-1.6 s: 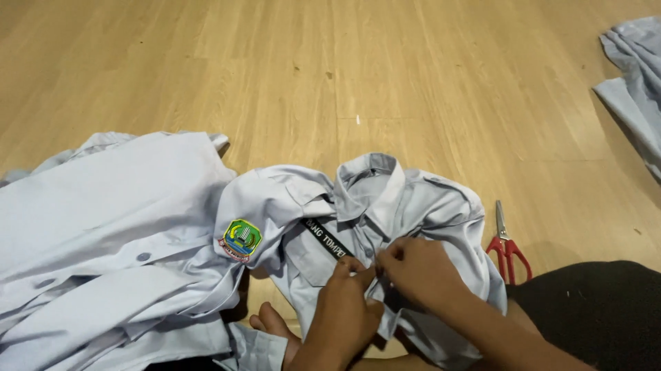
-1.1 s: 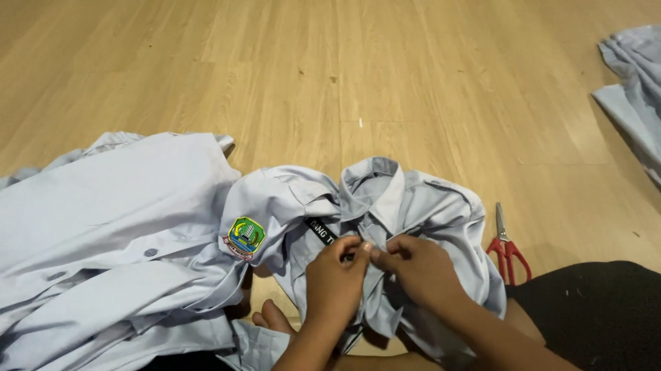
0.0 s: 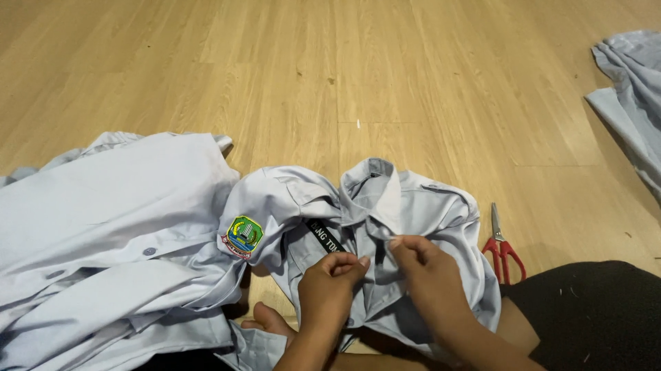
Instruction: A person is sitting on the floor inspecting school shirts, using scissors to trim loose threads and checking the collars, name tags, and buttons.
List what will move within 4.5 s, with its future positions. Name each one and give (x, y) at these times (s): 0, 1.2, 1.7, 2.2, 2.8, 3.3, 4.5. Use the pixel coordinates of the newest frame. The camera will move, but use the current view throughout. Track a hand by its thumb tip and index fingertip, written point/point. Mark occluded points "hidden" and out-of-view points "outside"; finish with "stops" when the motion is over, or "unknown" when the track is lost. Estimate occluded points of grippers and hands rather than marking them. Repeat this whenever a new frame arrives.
left hand: (367, 259)/(361, 267) (378, 266)/(376, 274) (379, 267)/(375, 275) (379, 266)/(375, 274) (379, 265)/(374, 275) (373, 265)/(377, 271) (376, 248)/(356, 256)
right hand: (392, 244)/(386, 249) (385, 271)/(385, 267) (387, 272)/(387, 270) (389, 272)/(390, 275) (388, 274)/(389, 275) (378, 266)/(383, 271) (374, 261)/(385, 267)

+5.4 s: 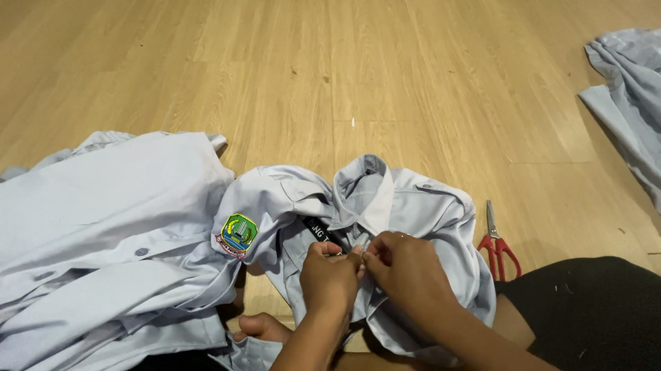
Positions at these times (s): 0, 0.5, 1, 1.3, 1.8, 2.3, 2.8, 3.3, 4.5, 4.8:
left hand: (359, 248)/(342, 252) (355, 238)/(351, 240) (360, 258)/(356, 270) (357, 268)/(348, 275) (369, 262)/(343, 278) (366, 263)/(353, 262) (372, 244)/(352, 264) (359, 273)/(349, 265) (349, 307)/(367, 304) (372, 269)/(362, 269)
right hand: (367, 258)/(372, 260) (367, 247)/(366, 247) (363, 228)/(365, 202) (362, 248)/(378, 237) (377, 242)/(374, 234) (372, 241)/(381, 240) (375, 198)/(379, 207) (401, 183)/(406, 186) (378, 316)/(383, 299) (366, 268)/(368, 245)

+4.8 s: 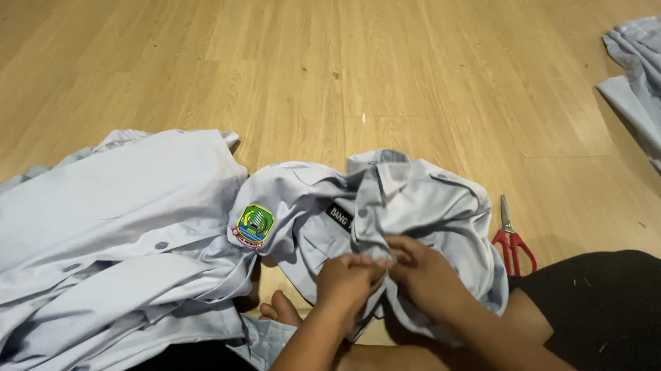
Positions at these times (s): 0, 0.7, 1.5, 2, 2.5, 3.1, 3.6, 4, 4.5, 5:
left hand: (386, 262)/(375, 263) (379, 235)/(371, 241) (370, 246)/(372, 246) (369, 245)/(370, 246) (372, 247)/(371, 248) (369, 248)/(370, 249) (376, 254)/(382, 253) (376, 246)/(377, 249) (376, 250)/(374, 252) (387, 237)/(376, 255)
right hand: (380, 262)/(381, 240) (385, 229)/(385, 241) (388, 248)/(378, 241) (384, 248)/(374, 246) (385, 250)/(375, 253) (391, 245)/(397, 250) (382, 252)/(404, 261) (380, 247)/(393, 261) (393, 245)/(390, 258) (385, 250)/(393, 261)

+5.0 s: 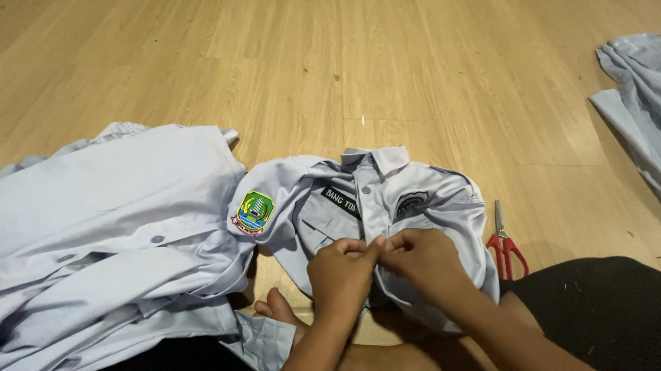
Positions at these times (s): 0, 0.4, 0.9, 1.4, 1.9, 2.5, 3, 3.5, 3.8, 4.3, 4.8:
light grey school shirt with name tag and badges: (371, 227) (369, 227) (369, 227) (371, 221) (374, 220) (367, 211) (366, 216) (367, 222) (369, 229) stops
left hand: (382, 237)/(371, 255) (366, 240)/(368, 253) (363, 238)/(347, 241) (391, 257)/(374, 252) (379, 262)/(374, 244) (361, 215)/(367, 201) (360, 255)/(357, 249) (374, 260)/(368, 260) (378, 263)/(376, 267) (371, 270)/(378, 273) (379, 268)/(379, 272)
right hand: (380, 251)/(388, 261) (368, 254)/(380, 259) (370, 246)/(378, 258) (399, 220)/(396, 222) (389, 269)/(388, 265) (378, 222)/(381, 209) (378, 260)/(377, 246) (383, 275)/(395, 281) (386, 273)/(402, 295) (389, 260)/(402, 284) (391, 265)/(387, 274)

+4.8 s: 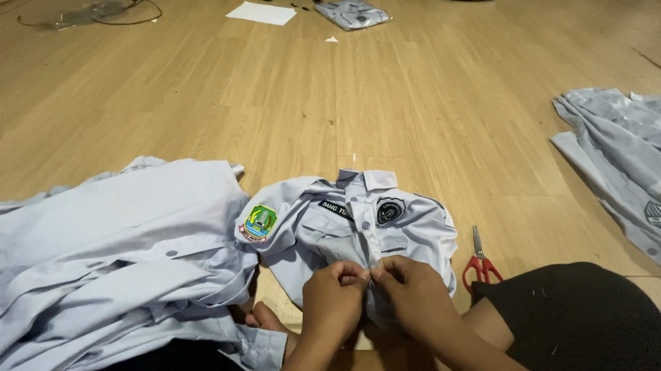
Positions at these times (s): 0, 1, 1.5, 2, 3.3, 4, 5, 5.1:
light grey school shirt with name tag and badges: (357, 242) (355, 239) (354, 236) (353, 235) stops
left hand: (366, 275)/(366, 279) (369, 235)/(365, 232) (365, 225)/(354, 229) (370, 260)/(358, 252) (335, 250)/(329, 249) (342, 247)/(345, 238) (356, 277)/(348, 273) (357, 278)/(351, 273)
right hand: (376, 270)/(372, 280) (376, 242)/(379, 240) (370, 253)/(370, 252) (381, 232)/(394, 239) (385, 266)/(394, 256) (362, 272)/(378, 271) (370, 273)/(379, 267) (369, 273)/(379, 265)

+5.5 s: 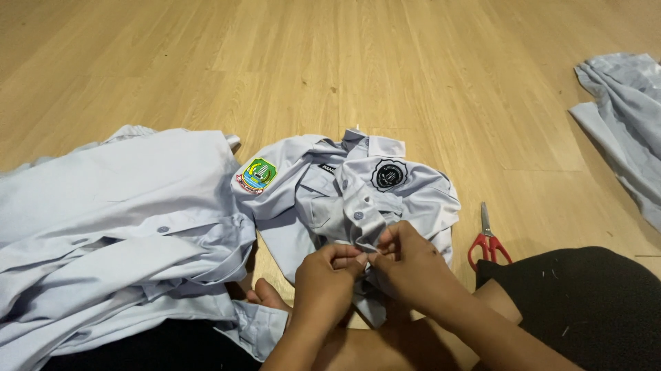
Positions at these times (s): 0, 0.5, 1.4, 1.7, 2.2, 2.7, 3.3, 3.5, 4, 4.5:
left hand: (364, 258)/(362, 256) (370, 257)/(367, 259) (367, 260)/(364, 258) (368, 260)/(365, 257) (369, 262)/(369, 262) (372, 259)/(370, 261) (367, 264)/(365, 264) (367, 256)/(369, 264) (366, 229)/(359, 239) (371, 226)/(367, 233)
right hand: (373, 257)/(383, 249) (376, 254)/(383, 256) (374, 256)/(382, 264) (375, 253)/(384, 271) (372, 250)/(392, 272) (374, 246)/(390, 269) (375, 262)/(384, 269) (374, 265)/(380, 268) (368, 244)/(378, 250) (374, 244)/(379, 243)

